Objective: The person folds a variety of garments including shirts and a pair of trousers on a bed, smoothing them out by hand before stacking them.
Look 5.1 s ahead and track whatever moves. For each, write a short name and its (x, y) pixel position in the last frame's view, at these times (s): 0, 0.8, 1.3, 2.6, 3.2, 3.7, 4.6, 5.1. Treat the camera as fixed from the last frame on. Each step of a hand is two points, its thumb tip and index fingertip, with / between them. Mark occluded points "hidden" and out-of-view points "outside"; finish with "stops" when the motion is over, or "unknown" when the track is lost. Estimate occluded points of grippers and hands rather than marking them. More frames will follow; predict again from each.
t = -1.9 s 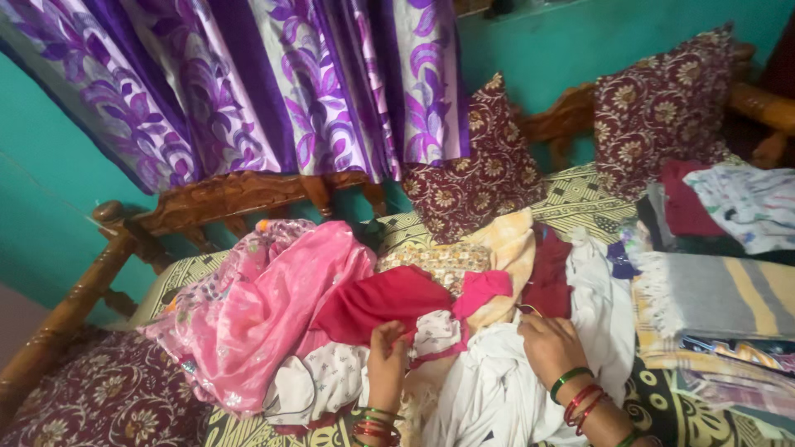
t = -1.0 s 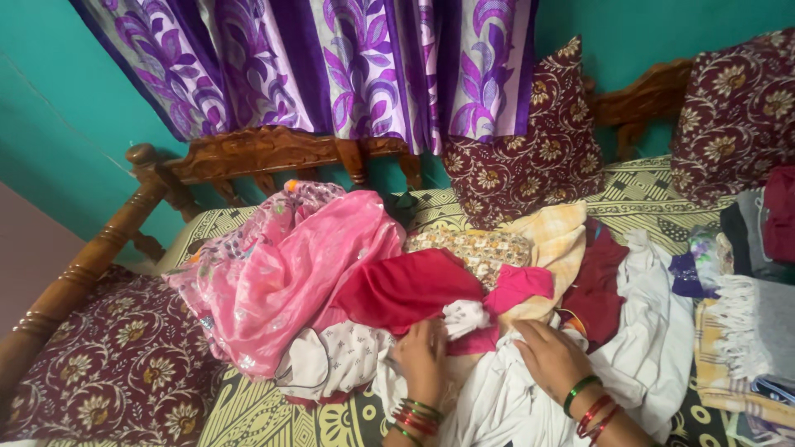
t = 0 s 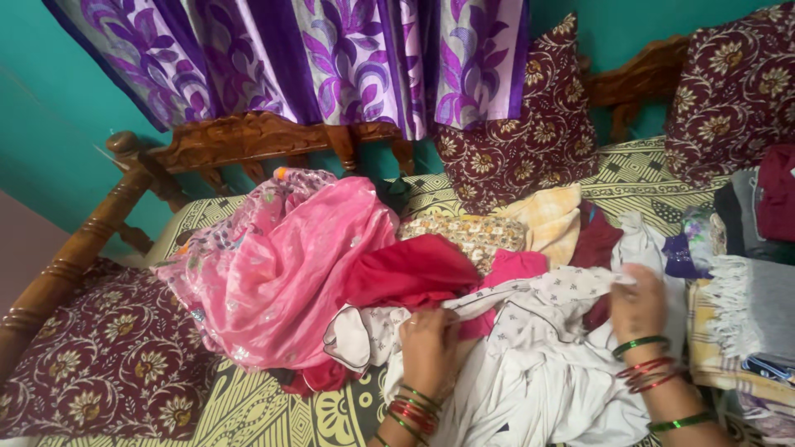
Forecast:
white printed garment with dark piping: (478, 310) (518, 302) (541, 307) (540, 319) (537, 328) (529, 322) (519, 320) (528, 327)
left hand: (456, 326)/(453, 322) (447, 327)/(450, 303) (476, 347)/(454, 305) (467, 346)/(459, 332) (409, 325)/(412, 305) (414, 328)/(401, 314) (417, 328)/(411, 301) (452, 393)/(429, 374)
right hand: (615, 282)/(625, 267) (559, 301)/(552, 285) (567, 288)/(553, 277) (521, 340)/(521, 327) (591, 313)/(593, 295) (494, 355)/(504, 341) (505, 366)/(500, 352) (507, 365)/(502, 354)

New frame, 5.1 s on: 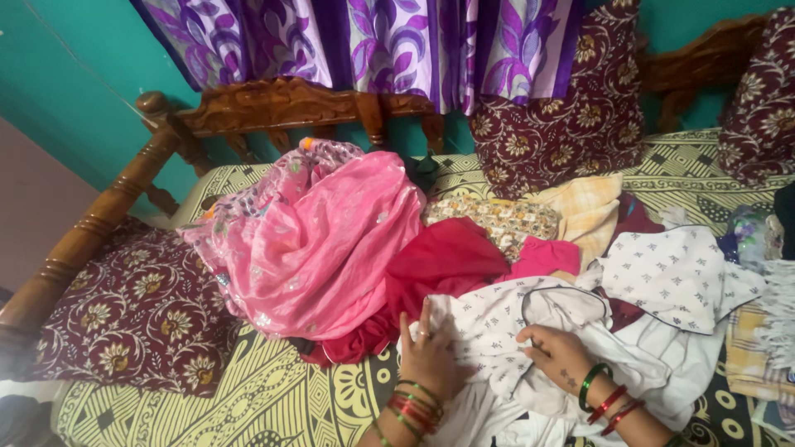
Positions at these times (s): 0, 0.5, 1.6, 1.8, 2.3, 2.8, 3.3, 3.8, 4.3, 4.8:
white printed garment with dark piping: (553, 317) (549, 309) (603, 332) (605, 335) (595, 284) (569, 289) (568, 290) (571, 286) (524, 298) (520, 302)
left hand: (469, 375)/(446, 354) (429, 319)/(422, 318) (539, 349)/(534, 320) (539, 351)/(535, 319) (469, 299)/(480, 284) (436, 297)/(415, 272) (495, 317)/(496, 305) (509, 332)/(507, 304) (380, 266)/(376, 258) (383, 265)/(380, 258)
right hand: (526, 352)/(523, 341) (525, 348)/(519, 331) (604, 363)/(597, 342) (602, 357)/(594, 336) (561, 309)/(549, 291) (555, 306)/(550, 290) (534, 321)/(530, 302) (526, 329)/(514, 315) (677, 307)/(672, 283) (676, 279)/(683, 253)

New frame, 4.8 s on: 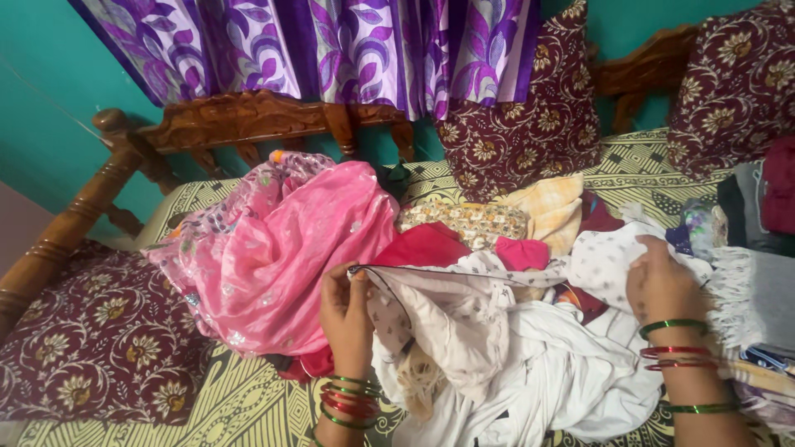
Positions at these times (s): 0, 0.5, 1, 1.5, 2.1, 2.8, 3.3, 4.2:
white printed garment with dark piping: (497, 300) (491, 298) (529, 305) (538, 284) (493, 305) (501, 302) (495, 305) (484, 312)
left hand: (359, 274)/(356, 268) (363, 278)/(359, 272) (354, 280)/(346, 270) (356, 281)/(340, 267) (372, 276)/(367, 269) (480, 345)/(487, 331) (462, 321)/(466, 319) (459, 356)/(470, 336)
right hand: (640, 267)/(644, 242) (658, 255)/(647, 246) (706, 240)/(717, 231) (729, 246)/(748, 220) (658, 247)/(671, 250) (556, 291)/(561, 286) (583, 296)/(583, 261) (538, 329)/(525, 308)

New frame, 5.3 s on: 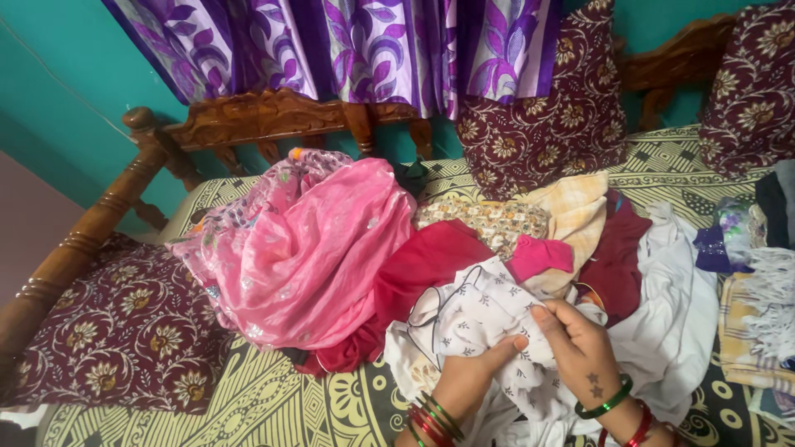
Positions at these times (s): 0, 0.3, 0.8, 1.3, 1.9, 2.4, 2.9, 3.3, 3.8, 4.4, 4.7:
white printed garment with dark piping: (491, 323) (488, 321) (534, 314) (540, 307) (541, 313) (562, 309) (592, 332) (585, 367) (593, 327) (574, 373) (586, 355)
left hand: (520, 345)/(513, 316) (514, 340)/(508, 309) (495, 333)/(482, 301) (486, 323)/(486, 314) (478, 309)/(479, 296) (482, 301)/(478, 293) (495, 247)/(493, 226) (549, 273)/(544, 251) (519, 238)/(510, 217) (508, 240)/(498, 230) (517, 241)/(502, 230)
right hand: (538, 314)/(534, 315) (537, 309)/(528, 305) (686, 258)/(689, 242) (601, 320)/(595, 312) (594, 300)/(593, 297) (640, 255)/(645, 248) (733, 230)/(741, 210) (673, 240)/(676, 223) (689, 222)/(695, 210) (678, 238)/(697, 242) (662, 243)/(651, 232)

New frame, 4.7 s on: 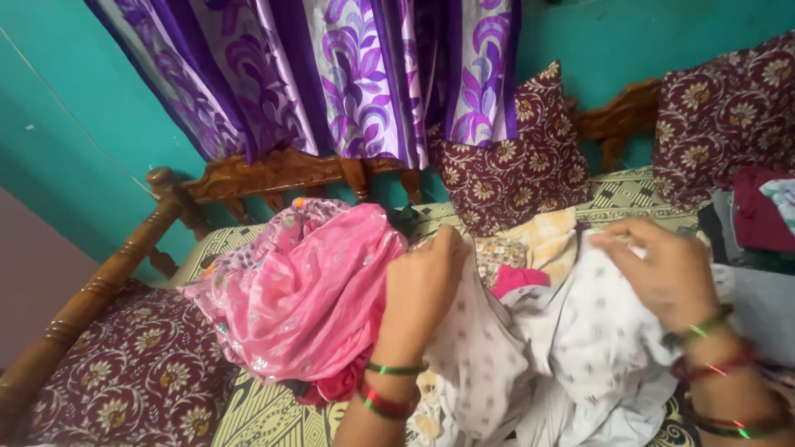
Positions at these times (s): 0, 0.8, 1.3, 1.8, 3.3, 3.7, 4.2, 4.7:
white printed garment with dark piping: (540, 341) (527, 332) (525, 346) (548, 319) (554, 301) (518, 332) (523, 321) (583, 380)
left hand: (478, 249)/(467, 242) (505, 255)/(499, 256) (512, 266)/(515, 260) (545, 292)/(530, 273) (446, 244)/(449, 221) (442, 243)/(440, 230) (449, 346)/(466, 316) (428, 322)/(444, 296)
right hand: (593, 248)/(585, 241) (575, 253)/(566, 219) (536, 278)/(541, 257) (574, 248)/(583, 223) (641, 257)/(632, 225) (614, 271)/(586, 246) (587, 344)/(573, 337) (731, 311)/(708, 286)

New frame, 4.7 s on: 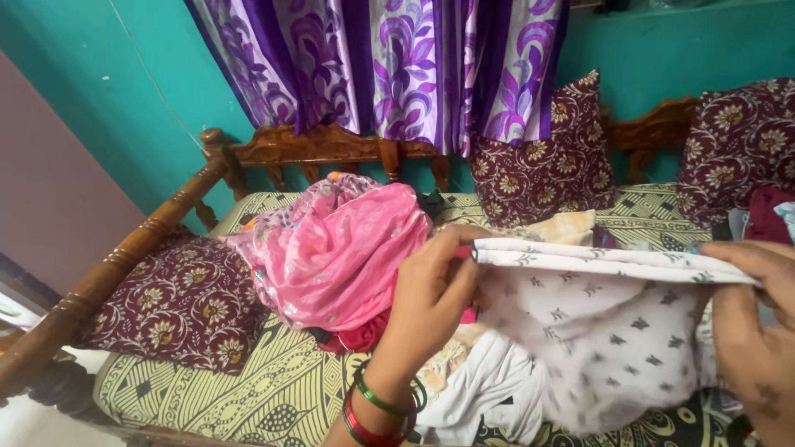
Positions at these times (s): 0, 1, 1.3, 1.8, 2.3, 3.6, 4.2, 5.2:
white printed garment with dark piping: (590, 323) (521, 316) (520, 326) (521, 318) (520, 313) (517, 301) (538, 306) (531, 319)
left hand: (473, 265)/(488, 246) (468, 379)/(476, 370) (470, 402)/(473, 397) (489, 315)/(475, 299) (488, 318)/(482, 295) (482, 279)/(479, 278) (521, 266)/(506, 268) (518, 267)/(512, 264)
right hand: (717, 285)/(700, 265) (581, 370)/(562, 359) (575, 389)/(557, 381) (543, 318)/(544, 318) (527, 258)/(517, 237) (573, 253)/(563, 252) (565, 275)/(561, 281) (526, 275)/(525, 272)

